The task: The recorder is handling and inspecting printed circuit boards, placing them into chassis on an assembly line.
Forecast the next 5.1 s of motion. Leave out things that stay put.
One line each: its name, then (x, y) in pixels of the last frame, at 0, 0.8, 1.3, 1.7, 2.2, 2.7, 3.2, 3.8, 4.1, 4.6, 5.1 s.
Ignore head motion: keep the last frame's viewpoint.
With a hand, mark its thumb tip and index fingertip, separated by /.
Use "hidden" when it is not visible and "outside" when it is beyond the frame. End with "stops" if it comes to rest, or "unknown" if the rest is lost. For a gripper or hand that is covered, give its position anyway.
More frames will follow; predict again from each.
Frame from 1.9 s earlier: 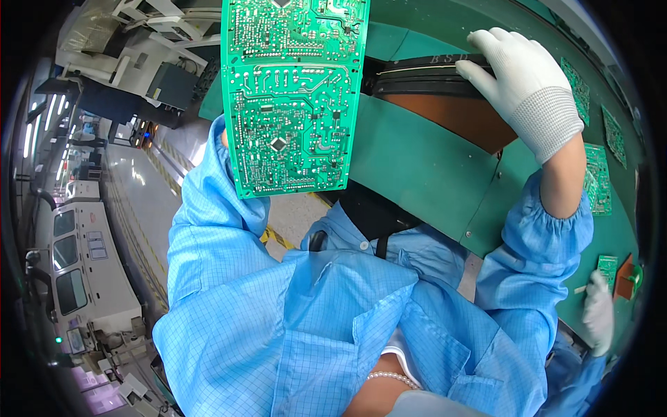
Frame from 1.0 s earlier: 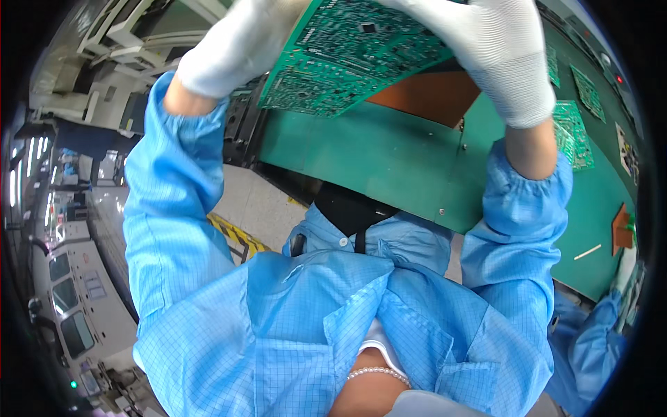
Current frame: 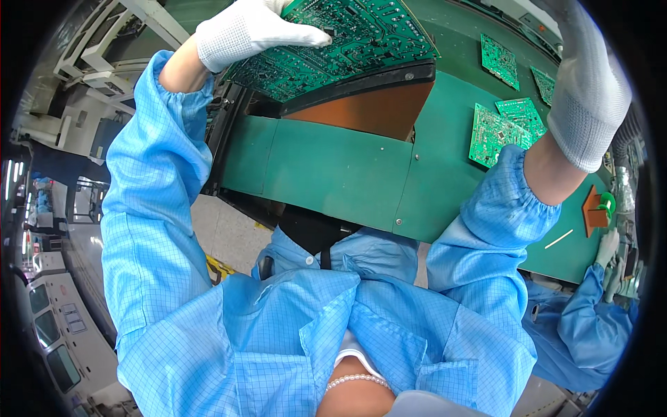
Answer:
green circuit board: (273, 71) (281, 143) (438, 4) (413, 19) (394, 14) (346, 129) (425, 134) (437, 159) (437, 159) (444, 159) (443, 177)
green circuit board: (354, 31) (198, 70) (319, 8) (297, 51) (298, 46) (273, 145) (336, 124) (351, 118) (359, 122) (375, 118) (357, 140)
black board carrier pallet: (221, 125) (221, 125) (221, 125) (186, 122) (203, 112) (209, 112) (212, 116) (215, 113) (221, 116) (214, 114) (205, 111)
left hand: (326, 45)/(328, 37) (201, 98)/(193, 66) (152, 174)/(154, 172) (176, 153)/(174, 153) (177, 165)/(174, 163) (171, 153)/(185, 147) (180, 157)/(188, 154) (172, 158)/(183, 151) (177, 158)/(184, 150) (168, 154)/(173, 152) (153, 147)/(163, 142)

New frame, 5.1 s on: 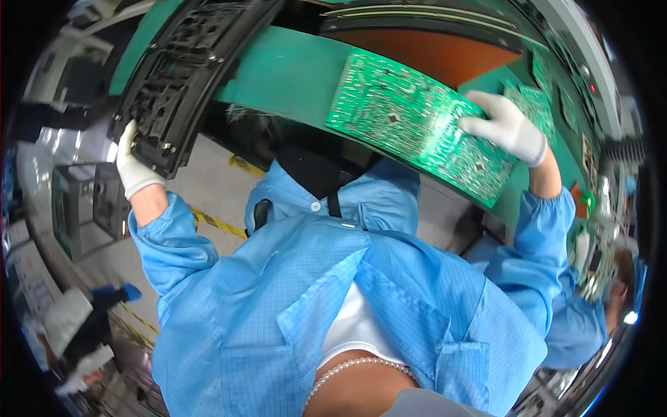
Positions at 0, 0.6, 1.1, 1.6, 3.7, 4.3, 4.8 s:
green circuit board: (474, 158) (490, 143) (604, 165) (524, 35) hidden hidden hidden
green circuit board: (386, 106) (354, 117) (412, 86) (360, 101) outside outside outside
black board carrier pallet: (193, 68) (216, 51) (216, 51) (216, 51) (228, 66) (226, 45) (155, 126)
left hand: (134, 119)/(145, 110) (390, 137)/(359, 37) (402, 77)/(394, 50) (333, 74)/(345, 62) (158, 135)/(149, 143) (181, 119)/(186, 115) (153, 163)/(154, 162)
right hand: (462, 124)/(459, 111) (508, 148)/(504, 96) unknown

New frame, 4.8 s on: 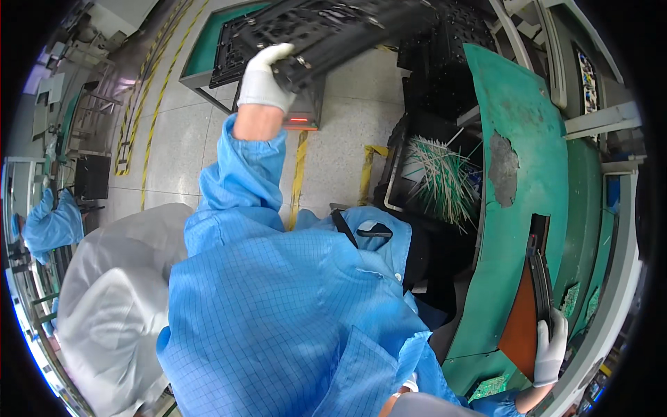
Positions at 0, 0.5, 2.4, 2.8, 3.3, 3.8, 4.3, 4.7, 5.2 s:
black board carrier pallet: (333, 26) (234, 35) hidden hidden hidden hidden hidden hidden hidden
black board carrier pallet: hidden hidden (571, 88) (572, 118) (521, 138) (518, 144) stops
green circuit board: hidden hidden (578, 104) (584, 127) (555, 157) stops
green circuit board: hidden hidden (579, 80) (584, 120) (513, 142) (507, 146) stops
left hand: (285, 43)/(289, 43) (232, 41)/(236, 45) (576, 112)/(573, 111) (583, 115)/(581, 121) (495, 89)/(493, 93) (486, 68)/(480, 50) (486, 214)/(510, 186) (494, 175)/(506, 144) (498, 123)/(498, 106)
right hand: (544, 327)/(552, 312) (547, 335)/(557, 320) (556, 320)/(558, 317) (547, 337)/(550, 338) (565, 342)/(563, 354) (575, 342)/(584, 346) stops

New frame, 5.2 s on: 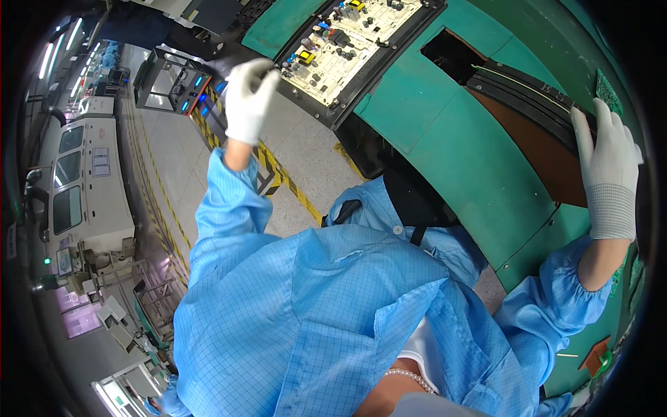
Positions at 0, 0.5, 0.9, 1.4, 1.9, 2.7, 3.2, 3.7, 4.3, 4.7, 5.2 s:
green circuit board: (373, 19) (373, 19) (373, 19) (373, 19) (373, 19) (373, 19) (373, 19) (373, 19) (376, 14) (377, 15) outside
green circuit board: (324, 67) (324, 67) (324, 67) (324, 67) (324, 67) (324, 67) (324, 67) (324, 67) (329, 67) (330, 70) (320, 40)
left hand: (281, 79)/(272, 71) (272, 55)/(274, 44) (325, 14)/(321, 5) (322, 15)/(318, 7) outside outside (418, 10)/outside (417, 23)/(407, 4) (353, 20)/(337, 9) (353, 18)/(339, 14) outside
right hand: (584, 115)/(601, 106) (520, 130)/(531, 92) (370, 66)/(374, 49) (370, 56)/(381, 45) (375, 65)/(381, 39) (373, 66)/(384, 48) (374, 68)/(383, 49) (374, 68)/(384, 50) (454, 14)/(474, 4) (502, 21)/(522, 19) unknown

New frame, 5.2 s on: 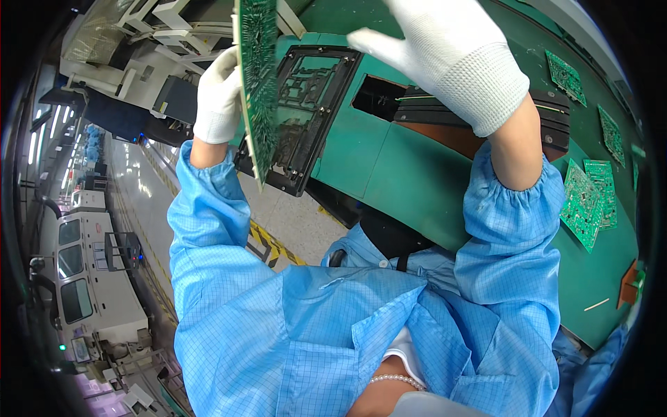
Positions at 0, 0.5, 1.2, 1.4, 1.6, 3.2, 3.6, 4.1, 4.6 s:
green circuit board: (256, 31) (386, 85) (439, 60) (469, 73) (473, 68) (319, 36) (398, 75) (398, 82) (412, 108)
green circuit board: (261, 130) (342, 155) (368, 95) (403, 100) (399, 94) (462, 109) (496, 85) (462, 93) (523, 114)
left hand: (255, 65)/(260, 53) (277, 39)/(337, 36) (404, 73)/(404, 47) (435, 86)/(438, 61) (440, 79)/(443, 56) (307, 69)/(332, 49) (379, 165)/(384, 152) (381, 168)/(384, 157) (388, 203)/(393, 187)
right hand: (364, 43)/outside (381, 60)/(426, 28) (583, 79)/(588, 61) unknown

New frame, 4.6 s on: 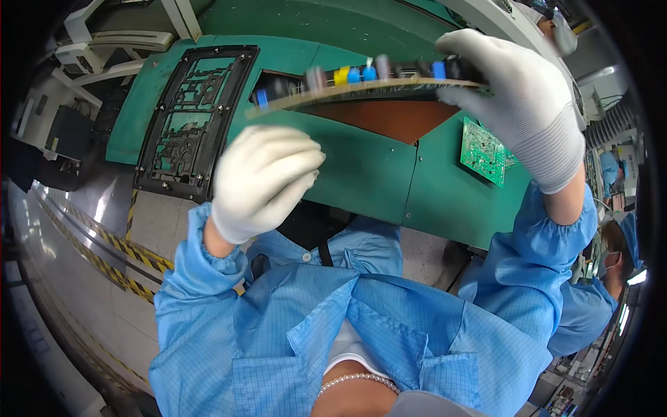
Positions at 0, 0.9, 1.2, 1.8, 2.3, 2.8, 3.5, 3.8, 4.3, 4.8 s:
green circuit board: (318, 89) (308, 13) (276, 42) (300, 50) (325, 50) (354, 21) stops
green circuit board: (432, 78) (520, 60) (461, 61) (421, 38) stops
left hand: (313, 176)/(321, 156) outside (249, 30)/(248, 28) (266, 34)/(268, 31) (298, 26)/(288, 17) (300, 29)/(279, 22) (357, 73)/(347, 61) (320, 64)/(306, 54) (331, 57)/(325, 54) (347, 72)/(339, 71)
right hand: (463, 91)/(454, 47) (529, 30)/(540, 11) (457, 39)/(471, 31) (412, 15)/(432, 15) (347, 14)/(338, 14) (368, 6)/(363, 20) (435, 47)/(417, 26) (424, 55)/(425, 35) (418, 67)/(418, 46) (415, 66)/(414, 46)

